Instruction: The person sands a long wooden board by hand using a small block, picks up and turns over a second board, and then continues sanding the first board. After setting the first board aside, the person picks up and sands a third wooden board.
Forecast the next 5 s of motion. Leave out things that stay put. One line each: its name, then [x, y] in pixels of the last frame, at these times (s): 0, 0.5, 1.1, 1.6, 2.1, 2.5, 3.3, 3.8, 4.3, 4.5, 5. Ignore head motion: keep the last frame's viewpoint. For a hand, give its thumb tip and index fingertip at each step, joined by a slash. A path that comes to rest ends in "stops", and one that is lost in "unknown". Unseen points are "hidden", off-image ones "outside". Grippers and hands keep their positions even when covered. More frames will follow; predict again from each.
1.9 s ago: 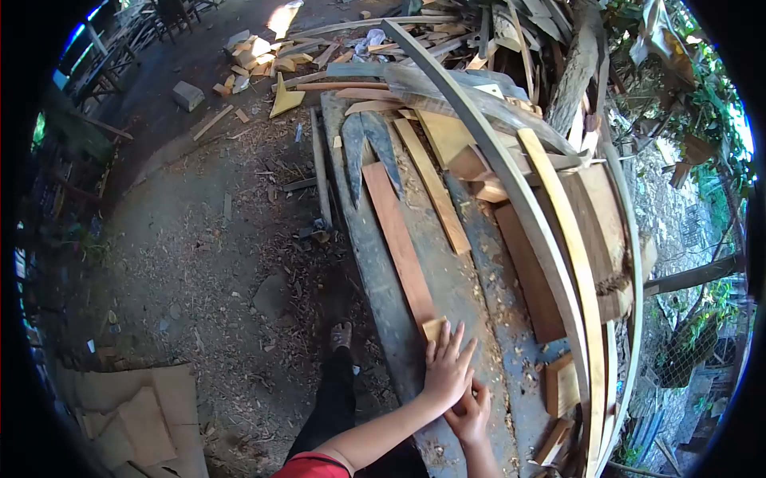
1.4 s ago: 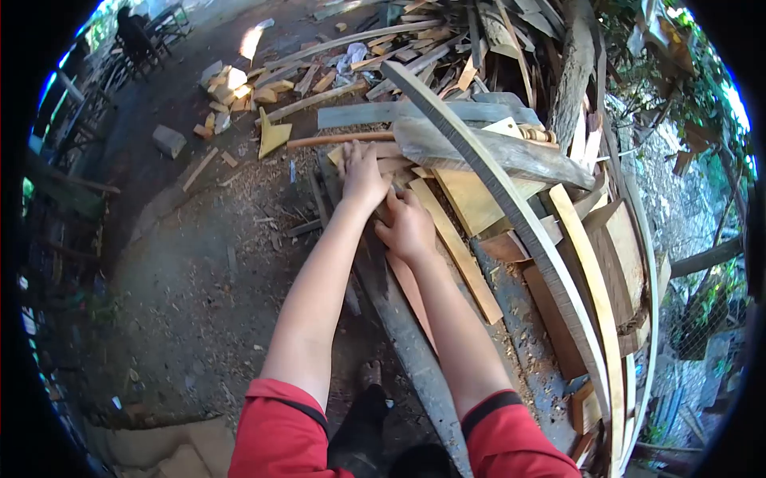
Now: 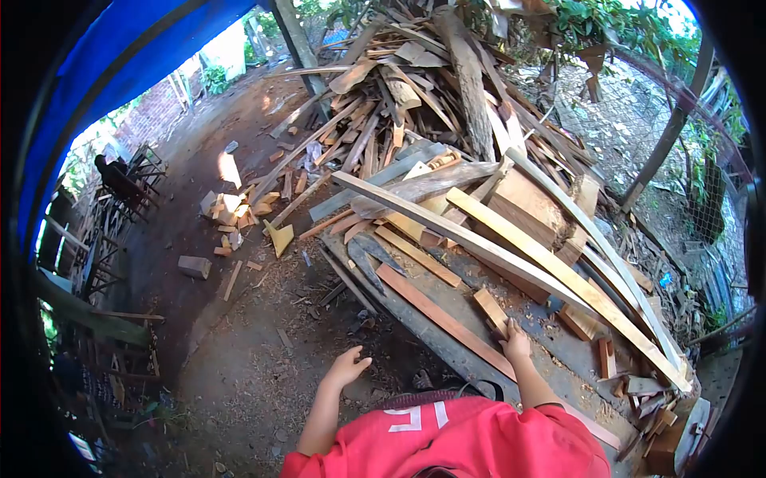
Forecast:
small wooden block (hand plane): [492, 312] [492, 313] [495, 314] [501, 318] [509, 322] [506, 317] [486, 318] stops
long reddish-brown wooden board: [467, 338] [467, 338] [467, 338] [467, 338] [467, 338] [467, 338] [467, 338] [456, 329] [456, 307] [445, 300] [449, 298]
left hand: [370, 359]/[359, 347] [382, 348]/[371, 331] [364, 333]/[354, 315] [375, 350]/[365, 332] [376, 351]/[365, 333] [386, 360]/[371, 345] [372, 401]/[356, 391] [373, 392]/[357, 383] [373, 354]/[375, 352] [343, 295]/[356, 294] [319, 267]/[337, 249]
right hand: [501, 344]/[512, 318] [500, 344]/[513, 316] [499, 345]/[512, 319] [509, 341]/[518, 325] [566, 303]/[577, 295] [488, 312]/[489, 296] [458, 284]/[456, 278] [465, 348]/[474, 328] [466, 332]/[475, 317] [461, 331]/[468, 310] [482, 333]/[481, 296]

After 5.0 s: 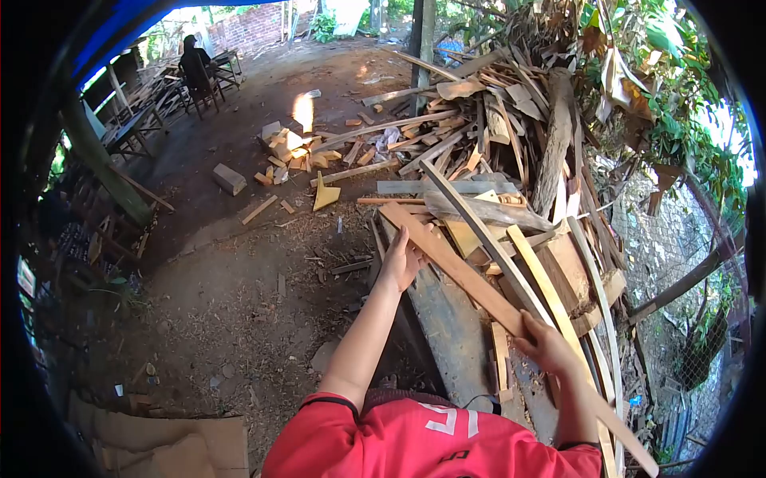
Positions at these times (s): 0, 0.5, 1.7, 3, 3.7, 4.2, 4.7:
long reddish-brown wooden board: [497, 305] [549, 277] [514, 309] [467, 299] [456, 320] [467, 342] [464, 353]
left hand: [400, 227]/[418, 221] [393, 222]/[412, 207] [362, 211]/[393, 204] [358, 204]/[392, 194] [372, 241]/[399, 239] [395, 281]/[403, 282] [372, 302]/[379, 305]
right hand: [517, 343]/[526, 313] [573, 308]/[571, 285] [508, 297]/[504, 282] [493, 327]/[485, 322] [459, 364]/[475, 316] [466, 371]/[480, 342] [464, 380]/[480, 355]

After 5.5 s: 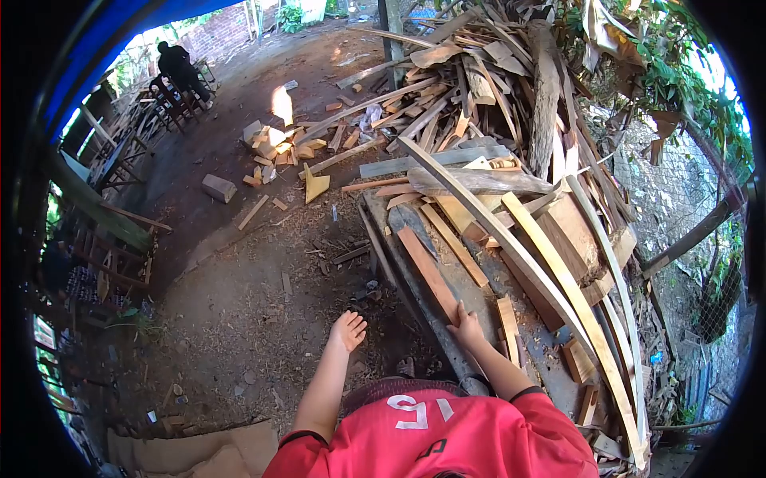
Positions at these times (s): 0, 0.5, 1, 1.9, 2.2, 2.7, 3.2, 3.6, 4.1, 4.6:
small wooden block (hand plane): [509, 330] [509, 330] [509, 330] [507, 312] [508, 315] [532, 364] [505, 368] [422, 239] [429, 232] [470, 324]
long reddish-brown wooden board: [451, 307] [462, 322] [460, 321] [476, 350] stops
left hand: [347, 310]/[355, 313] [402, 293]/[397, 281] [438, 293]/[435, 274] [430, 289]/[436, 274] [430, 292]/[435, 276] [466, 314]/[460, 293] [507, 355]/[507, 329] [456, 275]/[446, 264] [444, 255]/[441, 241] [498, 357]/[497, 342]
right hand: [449, 329]/[462, 300] [460, 343]/[474, 314] [460, 343]/[471, 315] [501, 360]/[528, 344] [505, 356]/[524, 344] [520, 397]/[536, 383] [502, 403]/[518, 383] [444, 306]/[455, 282] [440, 289]/[449, 267] [486, 381]/[499, 365]

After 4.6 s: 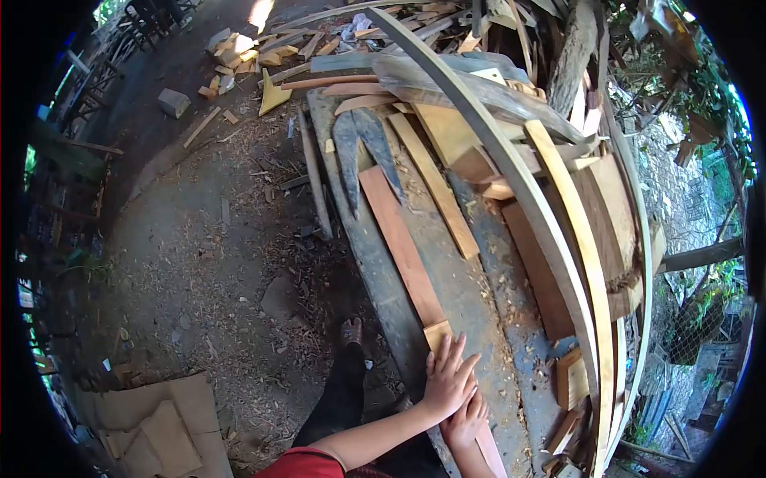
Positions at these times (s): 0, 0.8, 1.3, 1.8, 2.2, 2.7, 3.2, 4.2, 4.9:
small wooden block (hand plane): [440, 339] [379, 201] [411, 288] [347, 96] [452, 362] [349, 122] [419, 266] [338, 144] [413, 291]
left hand: [474, 377]/[477, 354] [433, 244]/[418, 190] [452, 325]/[433, 286] [388, 128]/[371, 94] [483, 396]/[471, 365] [389, 151]/[367, 115] [461, 309]/[444, 266] [392, 180]/[367, 126] [453, 331]/[433, 285]
right hand: [448, 402]/[472, 387] [425, 302]/[443, 268] [440, 360]/[457, 338] [375, 179]/[399, 145] [459, 421]/[478, 404] [376, 195]/[396, 169] [447, 353]/[465, 325] [385, 239]/[405, 199] [435, 369]/[453, 344]

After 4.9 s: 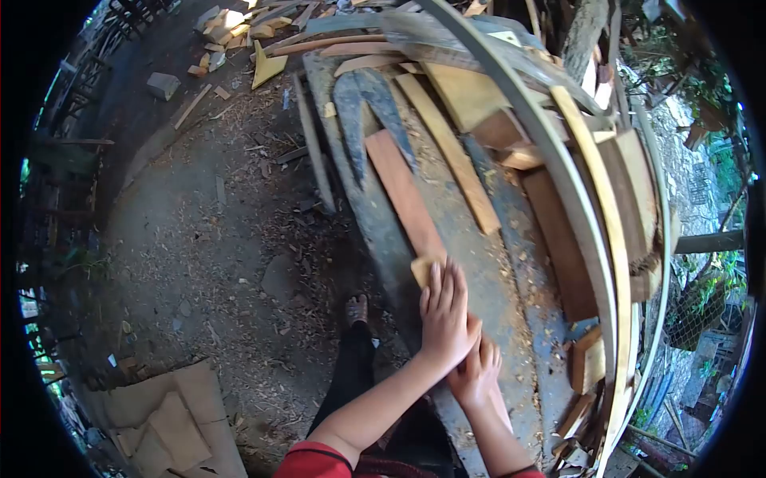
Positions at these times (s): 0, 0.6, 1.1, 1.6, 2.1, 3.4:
small wooden block (hand plane): [429, 271] [372, 135] [477, 355] [316, 58] [488, 348] [469, 325]
left hand: [473, 316]/[453, 265] [441, 185]/[420, 123] [508, 389]/[522, 360] [359, 70]/[332, 29] [519, 385]/[527, 355] [497, 367]/[482, 332]
right hand: [453, 357]/[473, 329] [427, 253]/[451, 208] [486, 413]/[504, 396] [355, 111]/[368, 88] [495, 409]/[512, 392] [473, 399]/[492, 378]

